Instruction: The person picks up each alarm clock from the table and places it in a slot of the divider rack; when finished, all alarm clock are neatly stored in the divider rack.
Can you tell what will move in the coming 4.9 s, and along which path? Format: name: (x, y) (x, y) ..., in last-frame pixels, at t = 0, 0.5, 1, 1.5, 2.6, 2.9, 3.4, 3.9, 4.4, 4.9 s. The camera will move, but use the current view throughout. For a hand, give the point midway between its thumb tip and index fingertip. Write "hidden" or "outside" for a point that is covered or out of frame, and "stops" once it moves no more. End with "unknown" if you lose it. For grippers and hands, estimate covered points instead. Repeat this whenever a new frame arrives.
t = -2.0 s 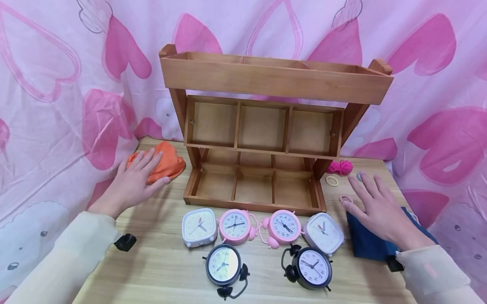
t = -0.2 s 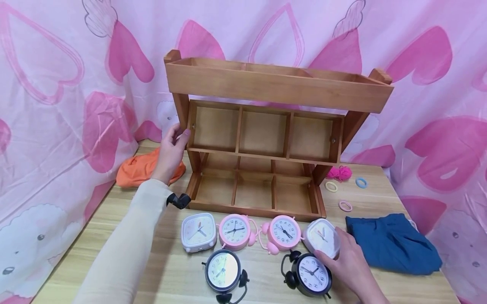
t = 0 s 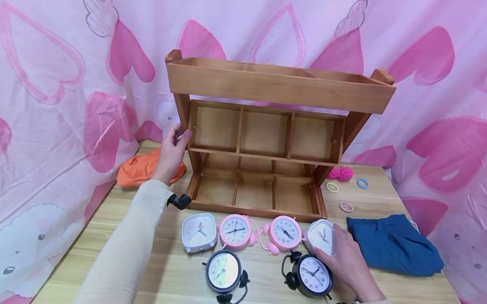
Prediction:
white square alarm clock: (322, 238) (322, 237) (322, 223) (303, 198) (293, 196) stops
right hand: (325, 239) (325, 238) (325, 222) (305, 197) (295, 195) (309, 198) (316, 231) (310, 264) (309, 273) (309, 273)

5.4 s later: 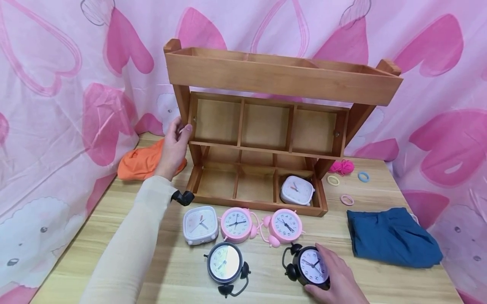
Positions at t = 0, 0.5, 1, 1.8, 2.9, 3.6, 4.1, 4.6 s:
black twin-bell alarm clock: (313, 266) (328, 238) (287, 193) (256, 183) stops
right hand: (310, 268) (324, 238) (286, 193) (256, 182) (296, 204) (292, 226) stops

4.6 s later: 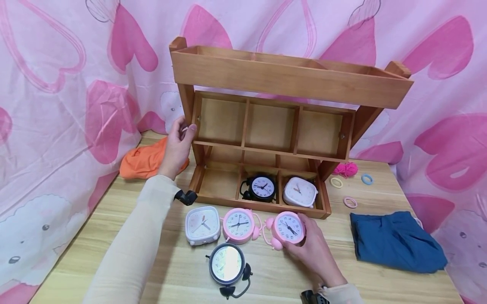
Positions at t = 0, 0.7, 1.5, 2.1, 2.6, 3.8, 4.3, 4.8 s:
pink twin-bell alarm clock: (288, 229) (282, 212) (230, 172) (218, 175) (221, 180) stops
right hand: (291, 230) (286, 213) (230, 172) (218, 174) (223, 179) (255, 214) (242, 224) (240, 225)

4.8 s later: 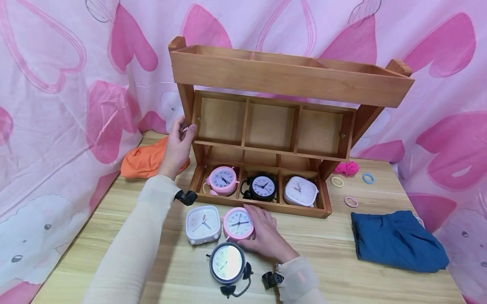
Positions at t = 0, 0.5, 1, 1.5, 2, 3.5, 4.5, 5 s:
pink twin-bell alarm clock: (239, 224) (243, 224) (265, 214) (307, 171) (325, 139) (322, 129) stops
right hand: (240, 224) (243, 225) (266, 217) (308, 173) (327, 140) (325, 126) (322, 130) (289, 160)

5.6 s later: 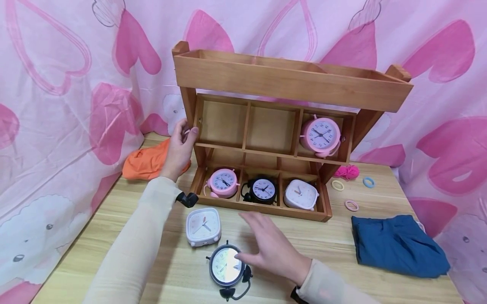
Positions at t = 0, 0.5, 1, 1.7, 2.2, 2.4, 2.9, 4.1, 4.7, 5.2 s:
black twin-bell alarm clock: (228, 265) (227, 266) (227, 266) (254, 221) (276, 160) (276, 143) (279, 125) (268, 126) stops
right hand: (237, 235) (224, 269) (227, 267) (256, 223) (279, 162) (278, 145) (282, 122) (272, 124) (259, 150) (234, 209)

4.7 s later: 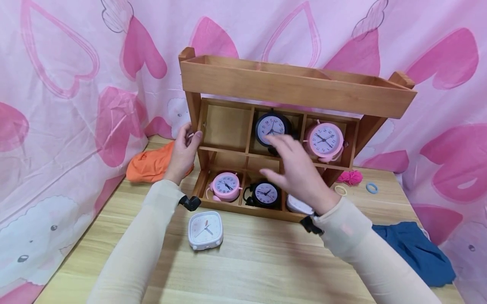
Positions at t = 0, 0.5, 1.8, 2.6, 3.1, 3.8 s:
white square alarm clock: (205, 231) (205, 231) (204, 230) (232, 173) (227, 134) (223, 129)
right hand: (263, 154) (237, 212) (203, 229) (234, 176) (230, 138) (221, 133)

